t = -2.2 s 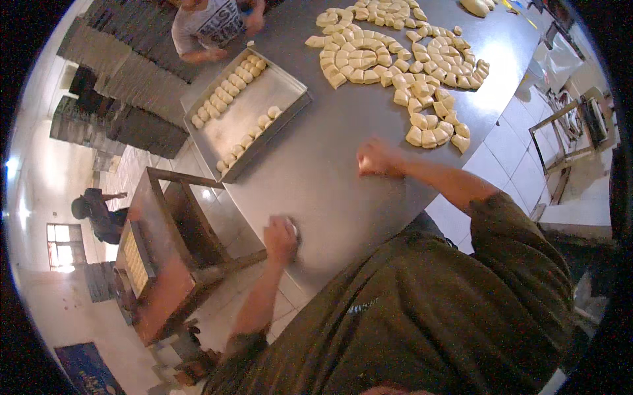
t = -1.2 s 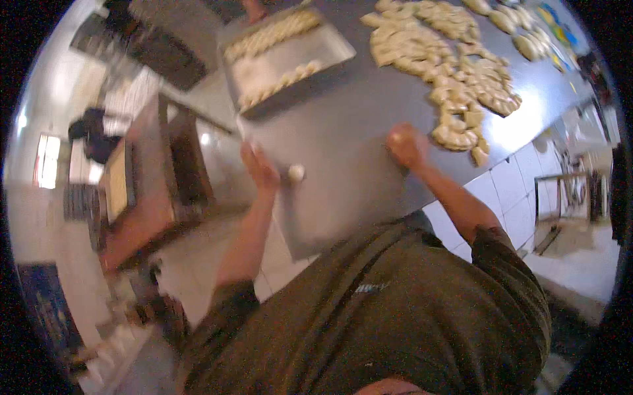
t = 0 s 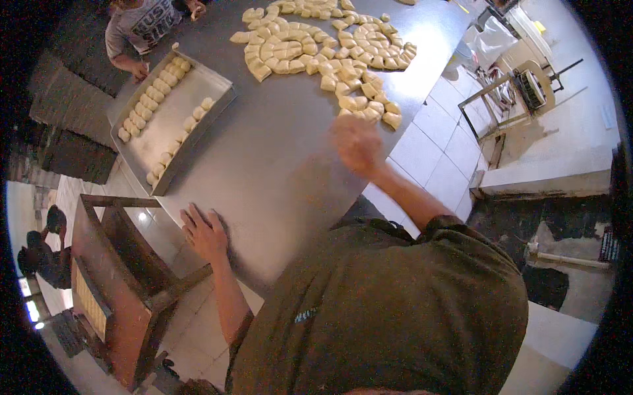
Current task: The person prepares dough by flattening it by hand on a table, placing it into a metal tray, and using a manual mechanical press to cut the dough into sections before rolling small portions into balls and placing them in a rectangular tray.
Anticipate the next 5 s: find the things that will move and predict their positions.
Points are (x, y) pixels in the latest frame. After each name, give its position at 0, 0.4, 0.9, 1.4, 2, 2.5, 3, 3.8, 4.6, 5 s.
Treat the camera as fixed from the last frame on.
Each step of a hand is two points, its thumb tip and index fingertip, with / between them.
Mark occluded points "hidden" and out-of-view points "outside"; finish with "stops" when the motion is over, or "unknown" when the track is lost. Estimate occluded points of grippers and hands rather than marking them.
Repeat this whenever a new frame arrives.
small dough piece: hidden (264, 203) (246, 196) (236, 197) (226, 198) (243, 244) (236, 237) (224, 228) hidden hidden
small dough piece: hidden hidden hidden (288, 203) (298, 179) (306, 159) (289, 127) (233, 230) hidden hidden
left hand: (209, 212)/(187, 204) (234, 194)/(230, 187) (225, 200)/(241, 198) (270, 235)/(262, 230) (239, 206)/(235, 206) (234, 219)/(229, 221) (223, 205)/(220, 206) (174, 217)/(170, 214) (199, 192)/(172, 199) (223, 221)/(198, 212)
right hand: (334, 144)/(334, 133) (259, 179)/(263, 185) (254, 199)/(255, 193) (292, 201)/(290, 191) (284, 151)/(286, 138) (294, 151)/(297, 141) (291, 130)/(293, 124) (229, 224)/(230, 211) (212, 141)/(208, 121) (392, 102)/(403, 104)

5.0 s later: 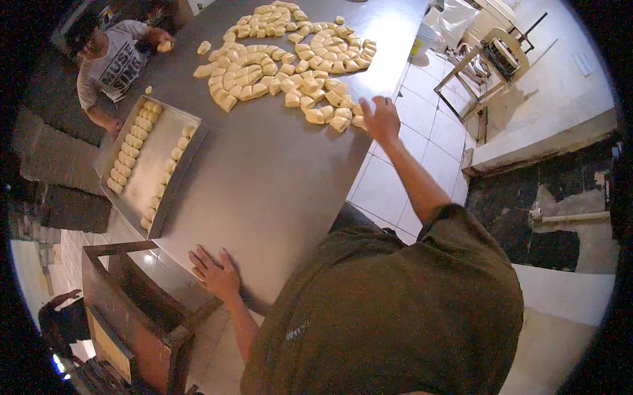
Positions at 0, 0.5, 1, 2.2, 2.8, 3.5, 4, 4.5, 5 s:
small dough piece: (360, 122) (252, 226) hidden (227, 251) (231, 253) (232, 246) (207, 113) hidden hidden
small dough piece: hidden (261, 183) (285, 217) hidden (291, 158) (236, 253) (209, 185) (192, 126) (193, 128)
left hand: (222, 252)/(197, 247) (239, 228)/(245, 226) (264, 263)/(254, 258) (221, 241)/(217, 244) (229, 245)/(224, 245) (184, 234)/(168, 243) (182, 229)/(164, 245) (183, 226)/(164, 244) (180, 224)/(161, 242)
right hand: (358, 106)/(370, 105) (270, 194)/(273, 187) (285, 214)/(287, 202) (272, 152)/(275, 145) (282, 155)/(284, 151) (222, 248)/(219, 239) (190, 129)/(191, 122) (190, 124)/(190, 119) (185, 124)/(186, 120)

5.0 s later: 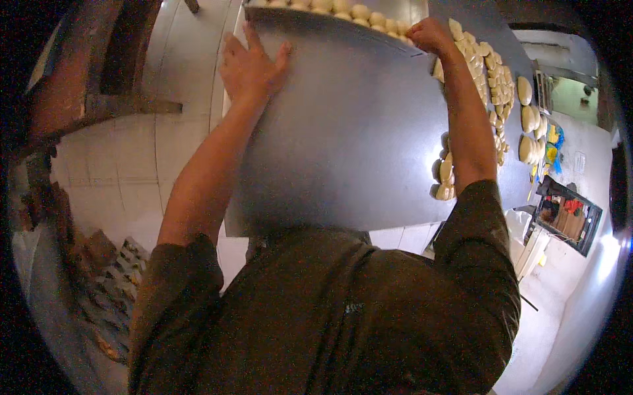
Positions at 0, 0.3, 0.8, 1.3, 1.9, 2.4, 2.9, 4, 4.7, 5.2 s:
small dough piece: hidden hidden (436, 164) (259, 155) (301, 103) (254, 150) hidden outside stops
small dough piece: hidden hidden (450, 172) (414, 158) (395, 158) (381, 159) (392, 111) outside hidden hidden
small dough piece: hidden hidden hidden hidden hidden hidden hidden hidden (441, 153) (247, 161)
left hand: (287, 46)/(243, 25) (279, 51)/(246, 27) (276, 76)/(256, 45) (279, 139)/(263, 139) (300, 109)/(294, 104) (265, 123)/(258, 119) (292, 92)/(289, 87) (267, 63)/(226, 50) (268, 64)/(235, 42) (259, 141)/(253, 125)
right hand: (414, 27)/(416, 25) (373, 130)/(375, 120) (441, 160)/(435, 168) (417, 146)/(419, 142) (381, 130)/(388, 128) (381, 154)/(387, 149) (393, 112)/(395, 110) outside (434, 156)/(437, 155) (372, 180)/(380, 162)

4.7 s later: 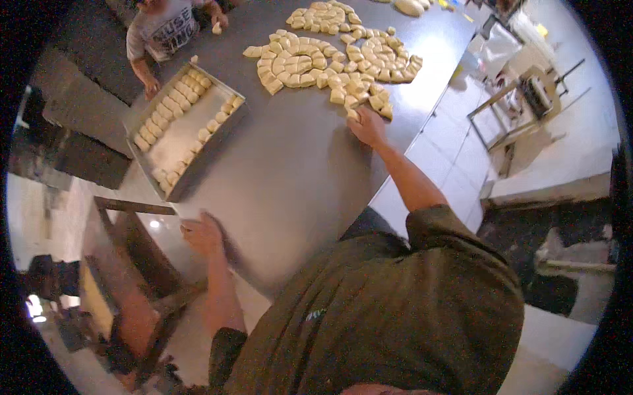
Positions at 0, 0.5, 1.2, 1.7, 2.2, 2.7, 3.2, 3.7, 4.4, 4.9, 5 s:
small dough piece: (353, 116) (253, 262) (242, 233) (235, 212) (252, 219) (241, 224) (171, 171) hidden hidden hidden hidden
small dough piece: hidden (338, 197) (307, 185) (282, 157) (289, 166) (252, 221) (177, 163) hidden hidden hidden hidden
small dough piece: hidden hidden hidden hidden hidden hidden hidden (384, 112) (252, 218) (245, 228) (243, 230)
small dough piece: hidden hidden hidden hidden hidden hidden hidden hidden (286, 200) (323, 194) (321, 168)
left hand: (208, 207)/(184, 213) (247, 246)/(236, 241) (254, 230)/(248, 228) (240, 211)/(236, 212) (248, 209)/(245, 208) (208, 228)/(197, 224) (226, 209)/(199, 211) (218, 213)/(194, 215) (239, 203)/(244, 211) (264, 234)/(258, 233) (243, 218)/(238, 217)
right hand: (351, 124)/(355, 120) (330, 193)/(321, 178) (303, 197)/(304, 186) (280, 170)/(284, 160) (288, 165)/(287, 160) (253, 219)/(247, 208) (163, 165)/(170, 156) (362, 112)/(384, 103) (292, 206)/(290, 199) (313, 202)/(312, 190) (308, 180)/(308, 167)

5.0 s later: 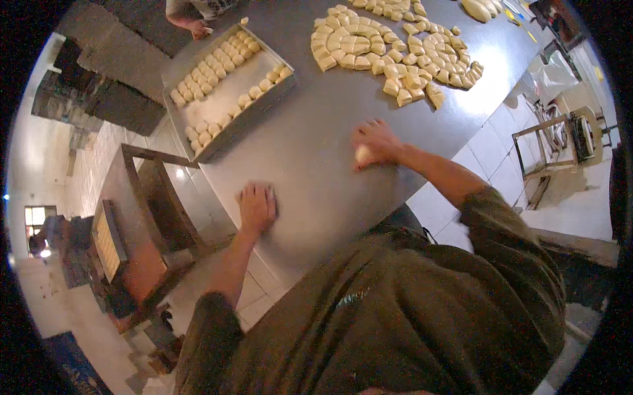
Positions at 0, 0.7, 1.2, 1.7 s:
small dough piece: (269, 200) (258, 197) (268, 185) (273, 185)
small dough piece: (363, 155) (352, 133) (330, 134) hidden
left hand: (272, 190)/(267, 188) (259, 185)/(255, 184) (267, 179)/(261, 176) (232, 174)/(215, 180)
right hand: (346, 164)/(350, 150) (341, 144)/(345, 134) (333, 135)/(334, 129) (318, 161)/(316, 146)

